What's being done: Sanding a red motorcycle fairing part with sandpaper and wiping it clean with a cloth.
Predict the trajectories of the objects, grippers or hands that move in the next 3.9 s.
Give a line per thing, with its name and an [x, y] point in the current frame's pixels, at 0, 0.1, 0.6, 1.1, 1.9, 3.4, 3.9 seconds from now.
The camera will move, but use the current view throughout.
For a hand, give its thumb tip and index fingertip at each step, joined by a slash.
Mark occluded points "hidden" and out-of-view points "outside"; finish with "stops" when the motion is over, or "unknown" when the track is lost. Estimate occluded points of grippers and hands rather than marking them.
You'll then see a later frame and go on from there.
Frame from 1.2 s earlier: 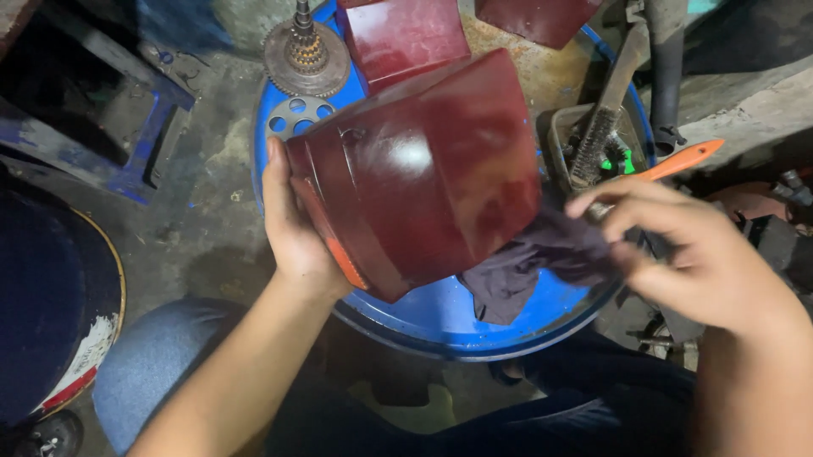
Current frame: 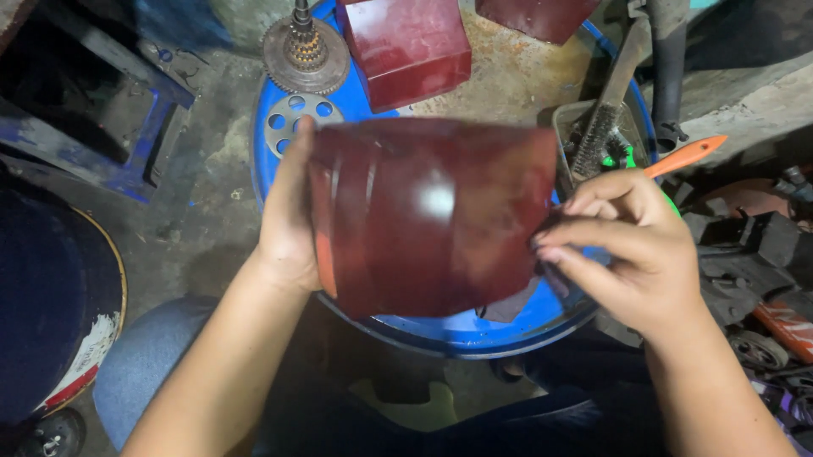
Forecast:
dark red motorcycle fairing part: [432, 216] [439, 234] [414, 181] [459, 252] [396, 150] [417, 171] [420, 191]
dark purple cloth: [536, 277] [560, 254] [505, 280] [583, 238] [497, 249] [531, 238] [501, 261]
left hand: [324, 128]/[407, 144] [326, 127]/[414, 148] [273, 117]/[360, 109] [358, 148]/[431, 166] [268, 124]/[338, 98] [273, 154]/[352, 119] [297, 180]/[365, 150]
right hand: [545, 251]/[545, 236] [560, 226]/[564, 219] [532, 259]/[526, 247] [599, 197]/[602, 195] [526, 227]/[529, 185] [606, 200]/[616, 189] [535, 240]/[537, 230]

